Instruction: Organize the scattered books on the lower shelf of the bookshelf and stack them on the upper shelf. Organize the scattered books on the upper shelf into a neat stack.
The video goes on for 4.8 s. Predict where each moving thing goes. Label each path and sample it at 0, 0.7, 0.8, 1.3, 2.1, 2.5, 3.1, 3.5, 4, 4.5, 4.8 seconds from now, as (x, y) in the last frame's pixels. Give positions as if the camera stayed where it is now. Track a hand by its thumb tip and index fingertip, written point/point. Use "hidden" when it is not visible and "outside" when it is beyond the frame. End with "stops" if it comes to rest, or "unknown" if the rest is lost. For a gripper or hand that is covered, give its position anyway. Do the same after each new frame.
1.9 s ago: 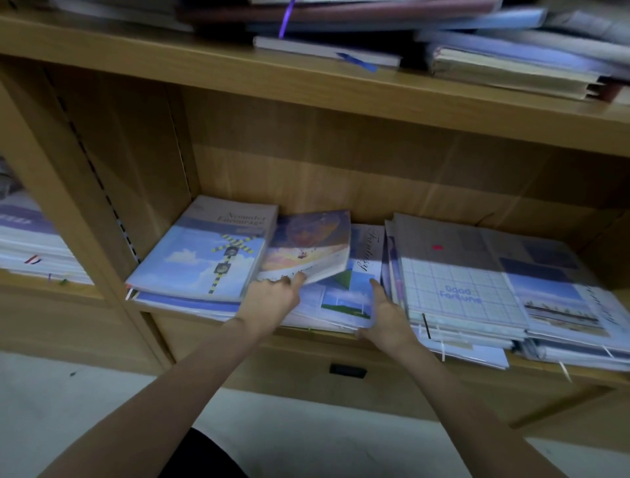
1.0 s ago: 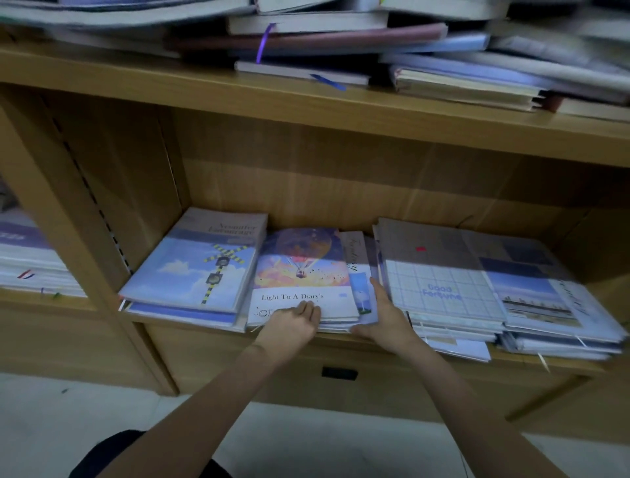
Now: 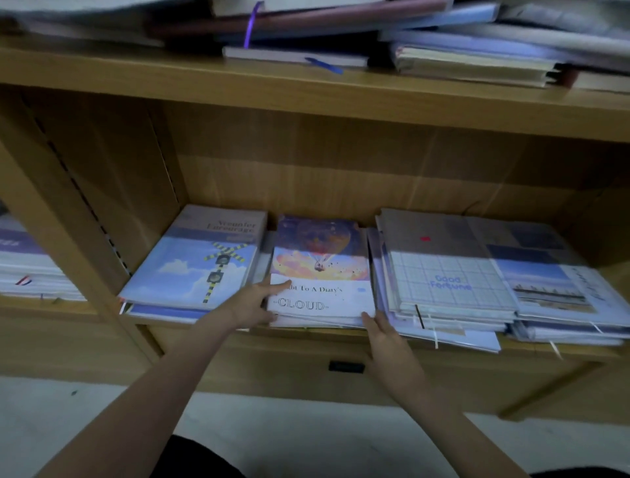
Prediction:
beige notebook with street photo: (546, 41) (546, 41) (546, 41) (546, 41) (546, 41) (546, 41) (546, 41) (546, 41) (546, 41) (596, 62) (608, 54)
left hand: (274, 317)/(284, 275) (308, 236)/(338, 204) (312, 201)/(347, 158) outside outside (400, 44)/outside (470, 3)/outside (507, 30)/outside (377, 41)/outside (538, 41)/(612, 7) (589, 64)/(617, 1)
right hand: (375, 344)/(364, 299) (439, 271)/(437, 227) (493, 216)/(495, 169) outside outside outside outside outside outside outside outside

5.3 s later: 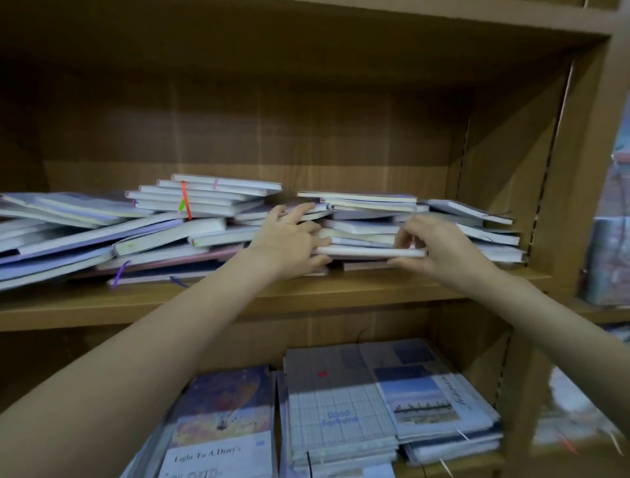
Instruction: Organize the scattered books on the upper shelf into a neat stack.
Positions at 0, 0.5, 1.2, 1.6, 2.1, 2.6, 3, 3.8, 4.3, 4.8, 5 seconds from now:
beige notebook with street photo: (372, 252) (376, 272) (333, 286) (345, 302) (300, 418) (244, 425) (233, 424) (231, 414) stops
blue seascape Ncounter Encourage notebook: (284, 261) (284, 261) (284, 261) (284, 261) (284, 261) (284, 261) (284, 261) (284, 261) (284, 261) (284, 261) (328, 251)
plaid Sunny Beautiful notebook: hidden hidden hidden hidden (336, 250) (336, 250) (336, 250) (336, 250) (336, 250) (343, 234) (341, 235)
left hand: (334, 253)/(334, 238) (329, 285)/(332, 242) (261, 299)/(280, 274) (265, 296)/(275, 285) outside/(220, 446) (162, 452)/(174, 422) (173, 466)/(184, 462) (287, 263)/(285, 242) (302, 253)/(306, 234) (302, 236)/(302, 227) (302, 233)/(301, 226)
right hand: (387, 262)/(390, 251) (403, 305)/(402, 301) (352, 337)/(345, 326) (370, 315)/(371, 284) outside/(365, 408) (274, 428)/(285, 398) (279, 417)/(289, 390) (374, 257)/(373, 248) (367, 251)/(370, 226) (365, 229)/(374, 225) (371, 260)/(376, 248)

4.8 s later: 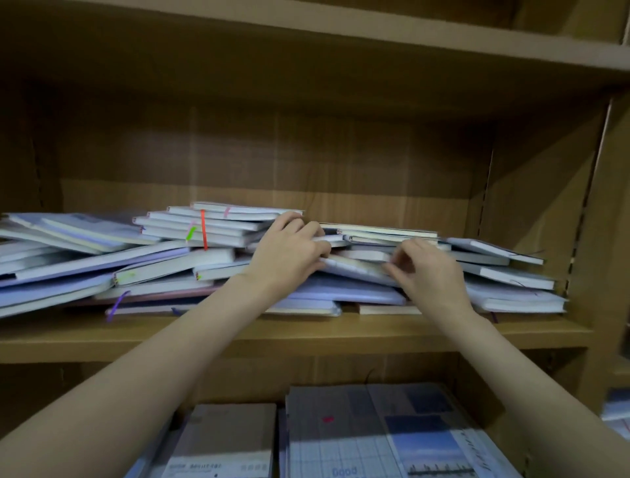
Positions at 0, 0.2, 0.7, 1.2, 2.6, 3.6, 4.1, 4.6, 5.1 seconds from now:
blue seascape Ncounter Encourage notebook: (345, 290) (343, 289) (333, 286) (320, 281) (313, 302) (270, 359) (248, 388) outside (263, 453)
plaid Sunny Beautiful notebook: (359, 269) (357, 269) (354, 266) (395, 296) stops
left hand: (316, 268)/(315, 259) (315, 265)/(315, 258) (314, 260)/(313, 255) (298, 257)/(327, 244) (277, 311)/(298, 268) (172, 372)/(186, 339) (147, 415)/(173, 340) outside/(127, 382) outside/(147, 418)
right hand: (384, 264)/(393, 261) (390, 299)/(394, 286) (381, 298)/(383, 288) (383, 293)/(388, 288) (384, 309)/(376, 295) (338, 381)/(338, 364) (288, 366)/(288, 343) outside/(286, 382) outside/(343, 373)

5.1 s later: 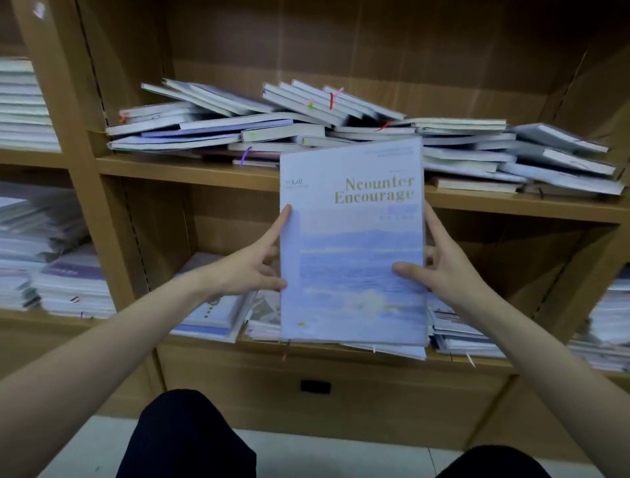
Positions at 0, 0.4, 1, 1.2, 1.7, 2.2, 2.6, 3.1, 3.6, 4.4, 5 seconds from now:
blue seascape Ncounter Encourage notebook: (352, 242) (351, 378) (297, 300) (297, 300) (295, 294) stops
plain white notebook with barcode: (360, 178) (360, 178) (360, 178) (360, 178) (360, 178) (338, 170) (348, 148) (445, 168) (423, 239) (464, 116) (451, 117)
left hand: (291, 283)/(291, 204) (292, 388)/(290, 325) (269, 323)/(265, 308) (259, 328)/(260, 310) (289, 183)/(299, 154) (300, 171)/(304, 147) (300, 159)/(309, 159) (326, 165)/(344, 172) (373, 235)/(372, 191) (454, 103)/(453, 99) (473, 175)/(504, 110)
right hand: (392, 263)/(414, 194) (378, 373)/(383, 321) (322, 321)/(324, 311) (322, 319)/(323, 310) (400, 211)/(421, 179) (380, 177)/(368, 161) (379, 125)/(378, 127) (459, 171)/(457, 153) (505, 230)/(476, 200) (505, 113)/(501, 115) (554, 182)/(554, 171)

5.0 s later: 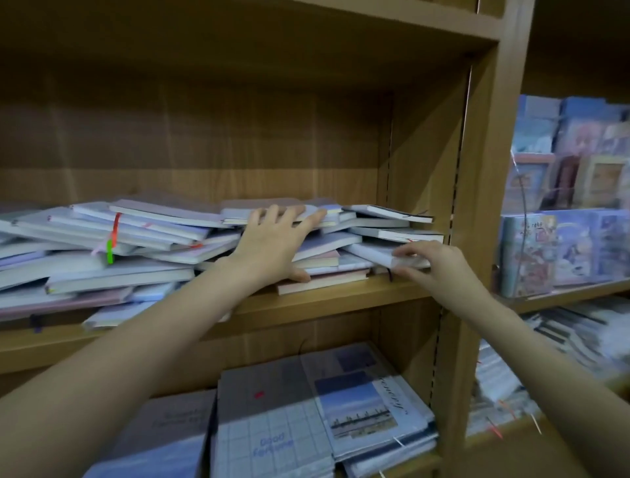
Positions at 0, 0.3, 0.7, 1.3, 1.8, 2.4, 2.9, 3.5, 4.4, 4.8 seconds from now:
plaid Sunny Beautiful notebook: (340, 266) (340, 266) (277, 272) (229, 258) (283, 221) outside outside outside (112, 457) (112, 457)
left hand: (316, 271)/(326, 199) (263, 282)/(285, 205) (212, 281)/(245, 234) (168, 249)/(215, 235) (182, 252)/(216, 240) (124, 463)/(131, 372) outside outside outside outside
right hand: (395, 265)/(392, 252) (395, 262)/(386, 254) (326, 267)/(342, 264) (244, 261)/(247, 251) (249, 173)/(251, 159) (46, 365)/(74, 375) outside outside (174, 412)/(187, 375) (138, 304)/(132, 281)

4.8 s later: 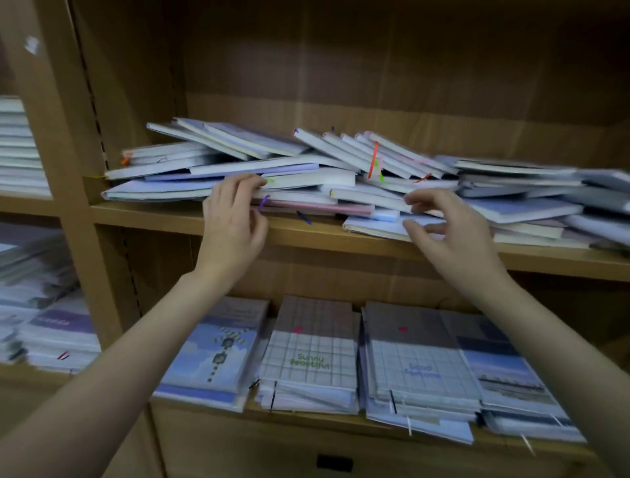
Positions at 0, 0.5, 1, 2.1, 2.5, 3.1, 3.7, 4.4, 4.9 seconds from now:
bunch of thin pale notebooks: (226, 139) (226, 139) (212, 135) (236, 4) (400, 63) (428, 158) (470, 161) stops
left hand: (255, 212)/(261, 184) (213, 179)/(192, 154) (192, 182)/(191, 153) (199, 175)/(181, 140) (285, 157)/(279, 123) (328, 153)/(311, 120) (280, 157)/(262, 106) (167, 212)/(169, 194) (150, 211)/(153, 199)
right hand: (406, 216)/(403, 196) (280, 161)/(285, 148) (231, 152)/(247, 149) outside (457, 40)/(467, 2) (433, 152)/(436, 130) (366, 141)/(368, 114) (244, 187)/(243, 157) (245, 191)/(233, 145)

